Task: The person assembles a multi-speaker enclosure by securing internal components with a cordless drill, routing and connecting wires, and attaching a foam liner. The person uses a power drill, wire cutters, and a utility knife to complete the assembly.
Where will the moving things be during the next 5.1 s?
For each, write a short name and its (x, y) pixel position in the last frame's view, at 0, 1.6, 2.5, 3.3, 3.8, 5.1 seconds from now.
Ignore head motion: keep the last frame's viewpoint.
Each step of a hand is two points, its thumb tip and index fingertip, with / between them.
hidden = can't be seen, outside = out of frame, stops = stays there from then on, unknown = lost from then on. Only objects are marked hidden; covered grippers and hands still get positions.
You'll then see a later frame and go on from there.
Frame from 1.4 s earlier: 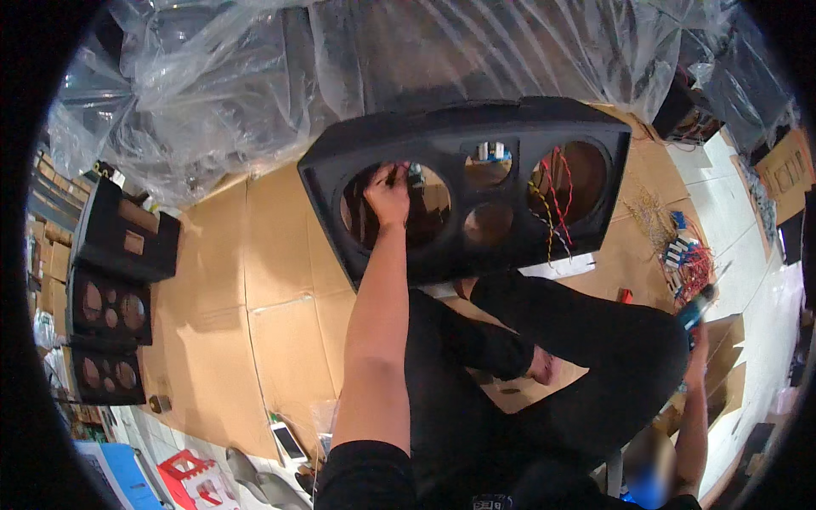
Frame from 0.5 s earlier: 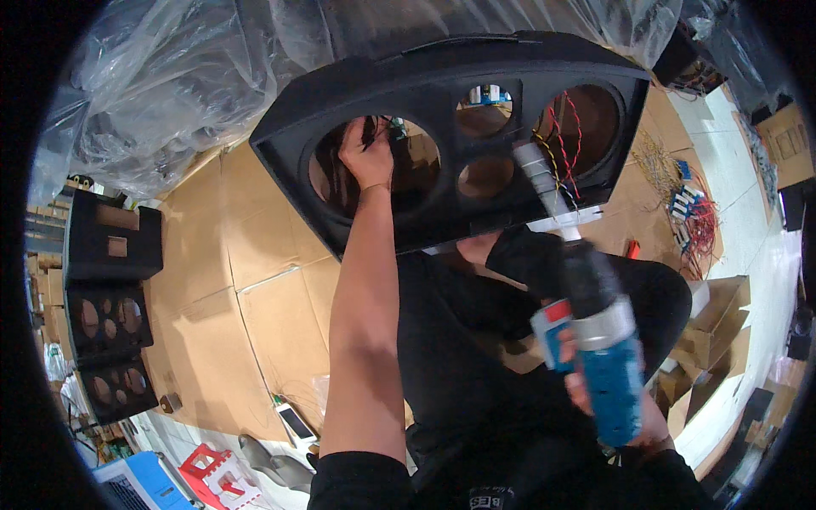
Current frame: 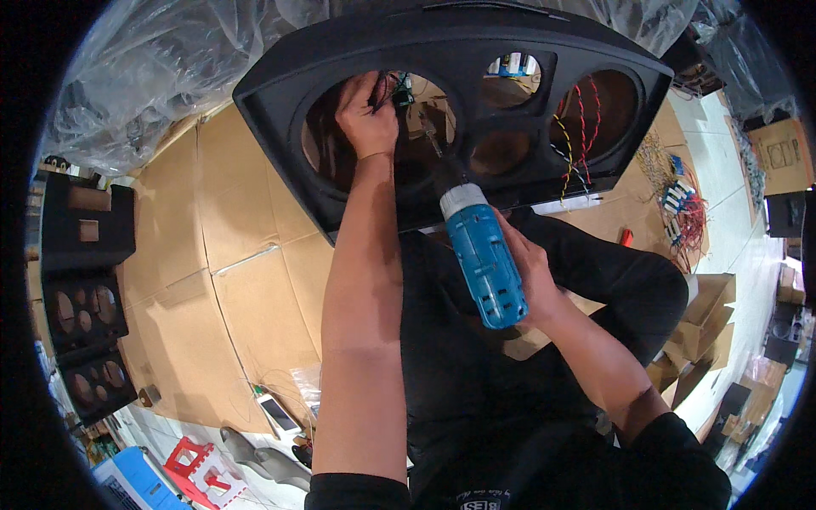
blue cordless drill: (477, 242) (447, 227) (441, 213) (441, 212) (439, 212) (442, 206)
right hand: (472, 290)/(490, 204) (442, 273)/(461, 188) (438, 263)/(459, 180) (437, 259)/(457, 178) (435, 259)/(454, 179) (440, 249)/(453, 173)

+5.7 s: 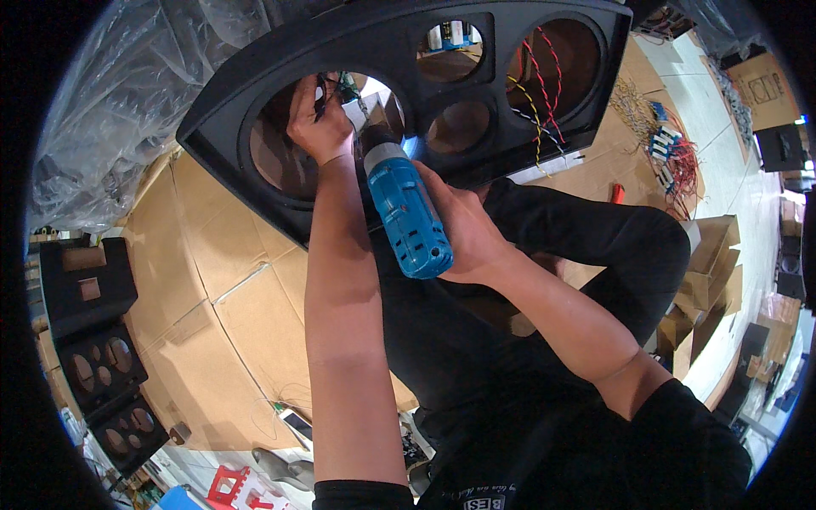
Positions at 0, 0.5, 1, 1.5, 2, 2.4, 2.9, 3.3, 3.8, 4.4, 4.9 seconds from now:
blue cordless drill: (402, 200) (405, 203) (405, 199) (398, 204) (438, 261) (510, 340) (595, 293) (634, 259) (623, 260) (617, 273) (583, 310)
left hand: (329, 83)/(313, 71) (331, 81)/(316, 74) (330, 83)/(318, 70) (331, 80)/(317, 68) (332, 77)/(315, 72) (329, 80)/(313, 74) (304, 118)/(283, 107) (567, 154)/(569, 138) (566, 131)/(564, 121) (515, 159)/(510, 151) (493, 192)/(493, 182)
right hand: (411, 246)/(411, 160) (414, 245)/(416, 158) (416, 242)/(415, 160) (410, 250)/(411, 157) (458, 299)/(450, 199) (513, 367)/(515, 282) (566, 311)/(568, 291) (619, 281)/(613, 255) (604, 287)/(605, 261) (598, 310)/(599, 275) (584, 337)/(561, 319)

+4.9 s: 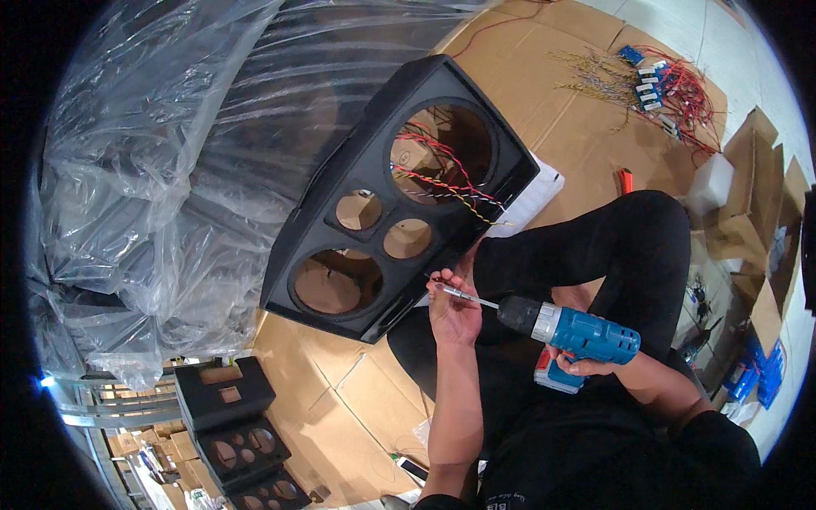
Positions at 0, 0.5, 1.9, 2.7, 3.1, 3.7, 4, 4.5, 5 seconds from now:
blue cordless drill: (574, 334) (575, 334) (436, 282) (393, 275) (379, 273) (377, 269) (372, 273) (367, 282) (362, 280)
left hand: (438, 278)/(444, 267) (428, 298)/(432, 286) (336, 218)/(332, 212) (332, 224)/(329, 221) (331, 222)/(331, 219) (329, 224)/(330, 221) (331, 221)/(332, 217) (330, 224)/(332, 221) (338, 217)/(331, 214)
right hand: (578, 360)/(554, 348) (567, 371)/(553, 354) (440, 324)/(435, 276) (399, 304)/(395, 288) (383, 297)/(384, 285) (381, 292)/(381, 279) (377, 295)/(377, 282) (373, 305)/(371, 291) (371, 304)/(367, 291)

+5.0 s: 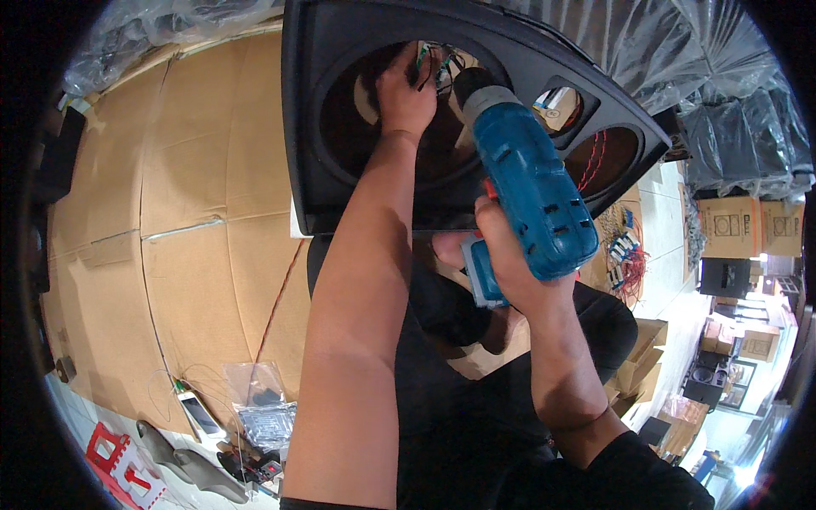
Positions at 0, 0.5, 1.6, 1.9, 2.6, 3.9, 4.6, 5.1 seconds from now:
blue cordless drill: (524, 177) (516, 173) (521, 153) (517, 154) (519, 149) (601, 384) (593, 370) (598, 366)
left hand: (434, 56)/(422, 43) (434, 56)/(420, 44) (433, 55)/(420, 39) (436, 56)/(423, 43) (436, 56)/(428, 46) (425, 57)/(410, 47) (413, 64)/(412, 43) (409, 69)/(413, 41)
right hand: (480, 208)/(501, 191) (476, 207)/(500, 186) (478, 181)/(498, 170) (476, 184)/(501, 160) (479, 189)/(503, 152) (581, 395)/(596, 373) (568, 385)/(578, 370) (572, 383)/(581, 363)

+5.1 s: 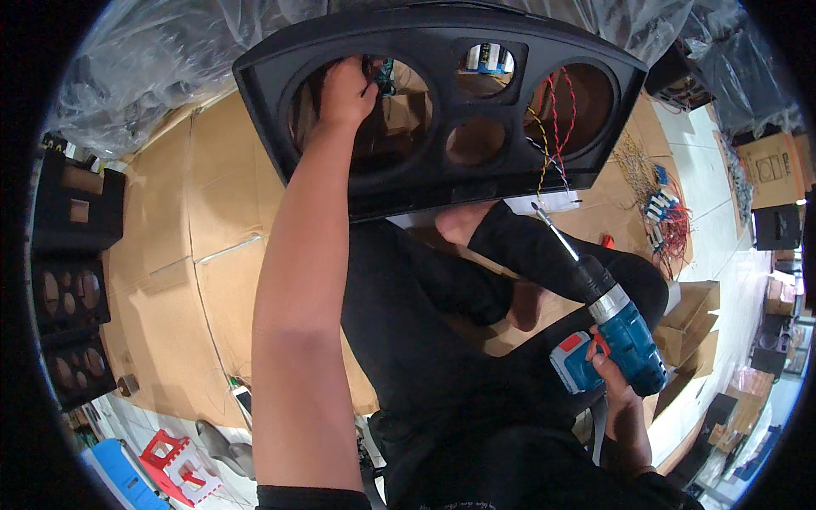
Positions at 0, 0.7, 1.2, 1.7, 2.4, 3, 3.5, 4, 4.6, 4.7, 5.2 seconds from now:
blue cordless drill: (622, 334) (694, 338) (631, 334) (614, 364) hidden hidden hidden hidden hidden hidden hidden
small green circuit board with black wires: (383, 74) (447, 47) stops
thick red wire pair: hidden (565, 73) (565, 73) (565, 73) (565, 73) (565, 73) (551, 83) (563, 78) (592, 77) (587, 68) (586, 62)
left hand: (372, 80)/(366, 56) (383, 164)/(371, 134) (392, 158)/(377, 134) (335, 152)/(312, 122) (346, 34)/(335, 16) (356, 33)/(381, 5) (358, 25)/(365, 6) (354, 21)/(359, 5) (325, 5)/outside outside outside
right hand: (589, 354)/(599, 330) (674, 347)/(687, 329) (631, 350)/(651, 324) (588, 351)/(598, 325) (585, 357)/(589, 344) (627, 252)/(628, 232) (549, 90)/(544, 70) (565, 109)/(562, 106) (602, 109)/(599, 100) (602, 99)/(597, 90) (593, 93)/(592, 90)

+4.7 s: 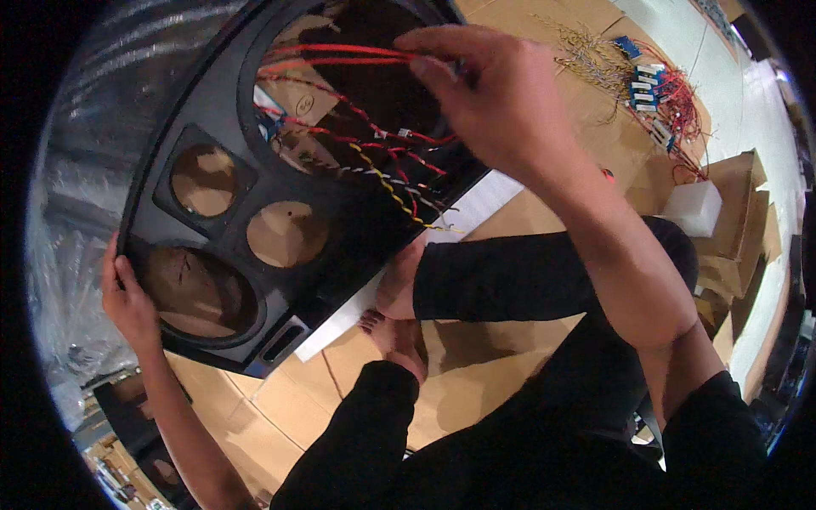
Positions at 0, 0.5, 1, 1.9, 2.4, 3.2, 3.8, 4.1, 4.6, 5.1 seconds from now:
thick red wire pair: (351, 54) (351, 37) (350, 57) (347, 69) (346, 27) (347, 14) (375, 57) (379, 67) (395, 51) (356, 78)
left hand: (118, 256)/(114, 235) (112, 258)/(110, 239) (111, 260)/(108, 242) (111, 273)/(106, 256) (107, 273)/(102, 257) (115, 284)/(109, 267) (137, 298)/(130, 271) (146, 303)/(132, 276) (158, 302)/(131, 280) (198, 338)/(177, 328)
right hand: (429, 63)/(416, 52) (408, 67)/(406, 61) (410, 95)/(410, 86) (402, 116)/(406, 113) (425, 46)/(427, 49) (429, 22)/(385, 18) (416, 99)/(400, 77) (414, 133)/(401, 126) (389, 104)/(390, 96) (370, 107)/(355, 113)

